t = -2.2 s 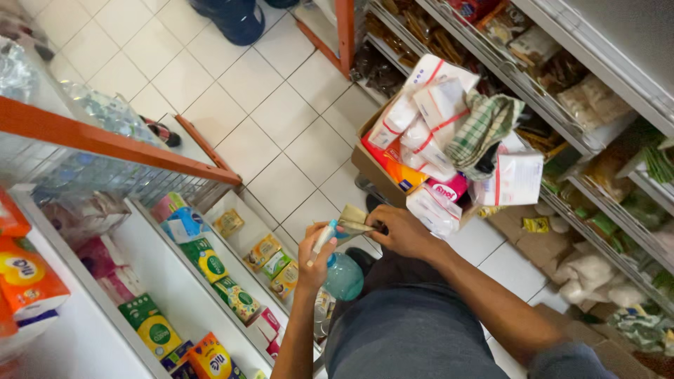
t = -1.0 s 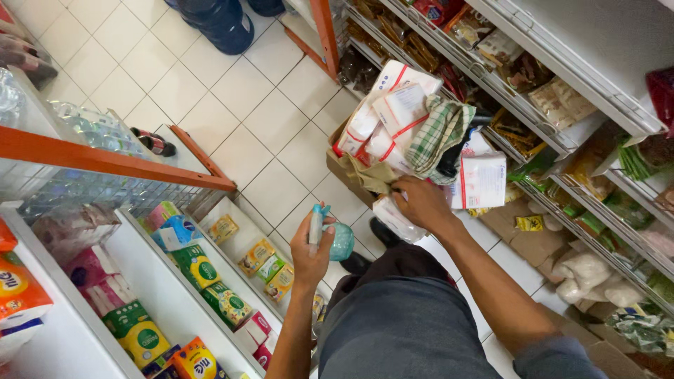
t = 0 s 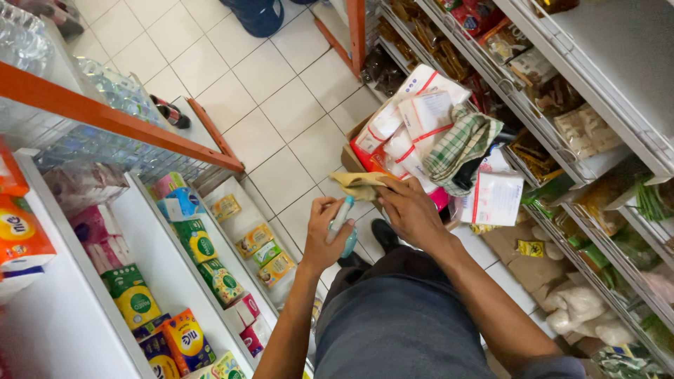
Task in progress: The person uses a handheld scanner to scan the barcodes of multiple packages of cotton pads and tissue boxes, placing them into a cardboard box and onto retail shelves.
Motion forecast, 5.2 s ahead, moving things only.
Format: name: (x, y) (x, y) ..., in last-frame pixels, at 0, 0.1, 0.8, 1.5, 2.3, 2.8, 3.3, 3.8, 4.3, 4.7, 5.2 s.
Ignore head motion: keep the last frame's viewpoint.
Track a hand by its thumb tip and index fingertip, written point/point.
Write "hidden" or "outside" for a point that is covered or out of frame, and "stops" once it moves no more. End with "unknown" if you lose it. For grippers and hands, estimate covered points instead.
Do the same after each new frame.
teal spray bottle: (343, 230) (342, 230) (329, 248) (455, 183) outside outside outside hidden hidden hidden hidden
yellowish rag: (360, 184) (366, 192) (361, 206) (527, 168) outside outside outside hidden hidden hidden hidden
green checked cloth: (460, 145) (460, 145) (460, 145) (460, 145) (460, 145) (460, 145) (460, 145) (460, 145) (456, 145) (452, 156) (444, 170)
black barcode scanner: (471, 171) (471, 171) (471, 171) (471, 171) (471, 171) (471, 171) (471, 171) (471, 171) (478, 156) (484, 143) (477, 145)
left hand: (351, 221)/(347, 200) (351, 231)/(352, 209) (333, 237)/(331, 214) (443, 194)/(449, 169) outside outside (538, 3)/outside (441, 140)/(442, 123) (451, 172)/(446, 141) (430, 178)/(432, 161) (413, 163)/(412, 151)
right hand: (382, 202)/(376, 187) (380, 203)/(376, 191) (376, 203)/(391, 200) (581, 167)/(595, 154) outside outside (603, 45)/(622, 19) (478, 154)/(498, 126) (466, 155)/(465, 154) (471, 176)/(480, 152) (473, 169)/(475, 161)

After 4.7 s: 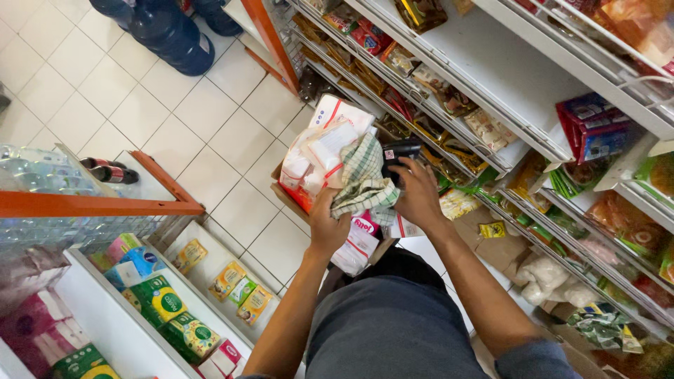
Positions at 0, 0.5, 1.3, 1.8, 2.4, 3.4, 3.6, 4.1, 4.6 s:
green checked cloth: (364, 181) (353, 200) (379, 227) (356, 234) (346, 229) (367, 241) (378, 240) (339, 230) (339, 230)
black barcode scanner: (399, 158) (392, 162) (392, 162) (392, 162) (392, 162) (392, 162) (398, 160) (409, 151) (450, 127)
white Selection cotton pad pack: (354, 251) (354, 251) (354, 251) (336, 250) (307, 275) (331, 252) (341, 242) (381, 218) (369, 226)
left hand: (346, 208)/(343, 192) (318, 202)/(317, 189) (337, 221)/(323, 207) (344, 245)/(335, 236) (289, 295)/(288, 264) (319, 268)/(316, 254) (340, 265)/(334, 256) (372, 239)/(363, 227) (354, 251)/(359, 230)
right hand: (390, 195)/(392, 170) (391, 187)/(392, 178) (391, 218)/(395, 222) (353, 257)/(368, 234) (354, 234)/(359, 223) (374, 236)/(382, 224) (406, 181)/(415, 155) (415, 159)/(426, 137) (463, 133)/(487, 109)

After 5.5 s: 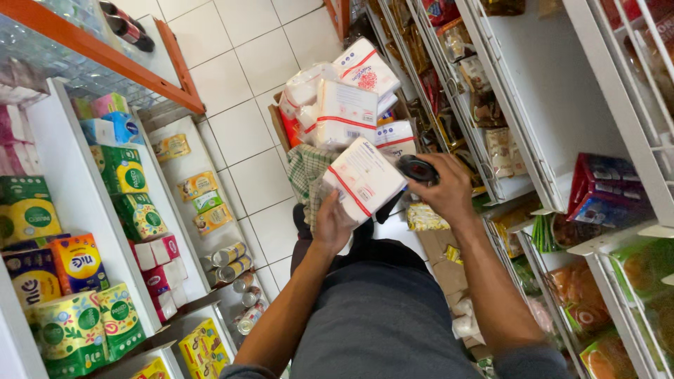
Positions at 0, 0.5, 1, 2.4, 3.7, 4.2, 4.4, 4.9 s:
black barcode scanner: (415, 174) (445, 195) (368, 221) (237, 221) (181, 242) (151, 187) (118, 180) outside
white Selection cotton pad pack: (361, 180) (334, 186) (296, 195) (189, 230) (94, 282) (84, 242) (6, 278) outside
left hand: (334, 192)/(346, 177) (309, 204)/(323, 187) (258, 215)/(272, 196) (186, 257)/(189, 242) (111, 291)/(110, 281) (56, 320)/(12, 316) (7, 324)/outside outside
right hand: (411, 180)/(420, 157) (473, 190)/(460, 154) (394, 206)/(327, 219) (217, 251)/(213, 240) (161, 286)/(160, 271) (118, 218)/(118, 215) (87, 225)/(84, 204) outside

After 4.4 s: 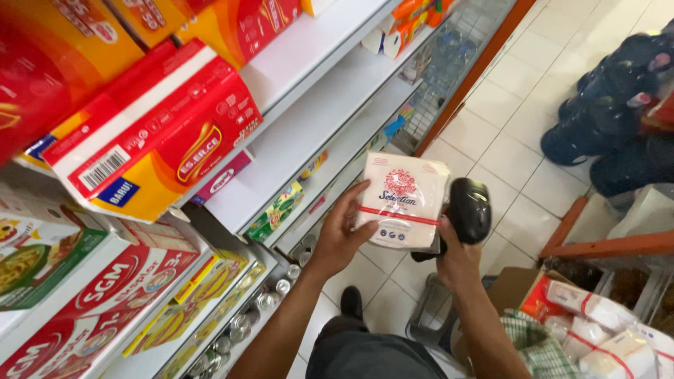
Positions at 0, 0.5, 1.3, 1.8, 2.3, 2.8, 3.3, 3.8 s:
black barcode scanner: (465, 214) (476, 152) outside outside outside (583, 225) outside outside
white Selection cotton pad pack: (402, 202) (415, 45) outside outside outside stops
left hand: (379, 226)/(369, 182) (401, 152)/(352, 38) outside outside outside (544, 215)/(563, 206) outside/(609, 356) (618, 373)/(639, 363)
right hand: (442, 221)/(448, 206) (435, 116)/(462, 105) outside outside outside (540, 228)/(548, 228) outside outside

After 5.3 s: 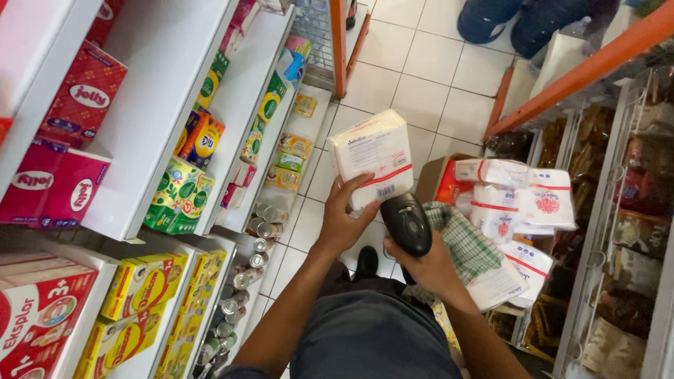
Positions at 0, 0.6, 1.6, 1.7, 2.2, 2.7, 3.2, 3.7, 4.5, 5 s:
green checked cloth: (463, 240) (463, 240) (463, 240) (463, 240) (463, 240) (463, 240) (463, 240) (463, 240) (459, 259) (458, 257)
black barcode scanner: (406, 225) (368, 144) outside outside hidden hidden hidden (309, 48) (517, 271) (522, 291)
white Selection cotton pad pack: (373, 159) (313, 120) hidden hidden hidden hidden hidden hidden hidden hidden
left hand: (379, 204)/(372, 176) (320, 195)/(283, 146) unknown
right hand: (387, 245)/(391, 241) (330, 163)/(343, 145) outside unknown

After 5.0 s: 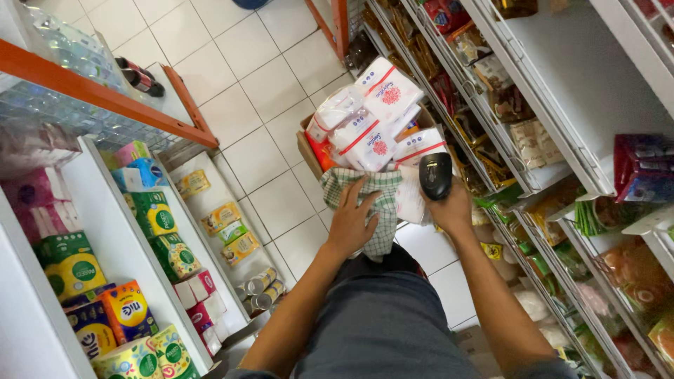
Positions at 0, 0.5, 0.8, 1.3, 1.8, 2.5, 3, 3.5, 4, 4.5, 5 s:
green checked cloth: (369, 205) (371, 206) (355, 226) stops
black barcode scanner: (436, 176) (523, 153) (444, 161) (334, 217) (314, 206) outside hidden hidden hidden outside (186, 217)
white Selection cotton pad pack: (412, 196) (451, 183) (378, 184) (296, 207) (240, 248) outside hidden hidden hidden hidden hidden
left hand: (379, 218)/(381, 195) (380, 212)/(370, 189) (361, 211)/(343, 180) (298, 228)/(277, 209) (253, 274)/(225, 259) outside unknown
right hand: (421, 190)/(437, 181) (486, 176)/(497, 147) (414, 182)/(421, 152) (336, 249)/(330, 231) (296, 234)/(304, 221) outside unknown

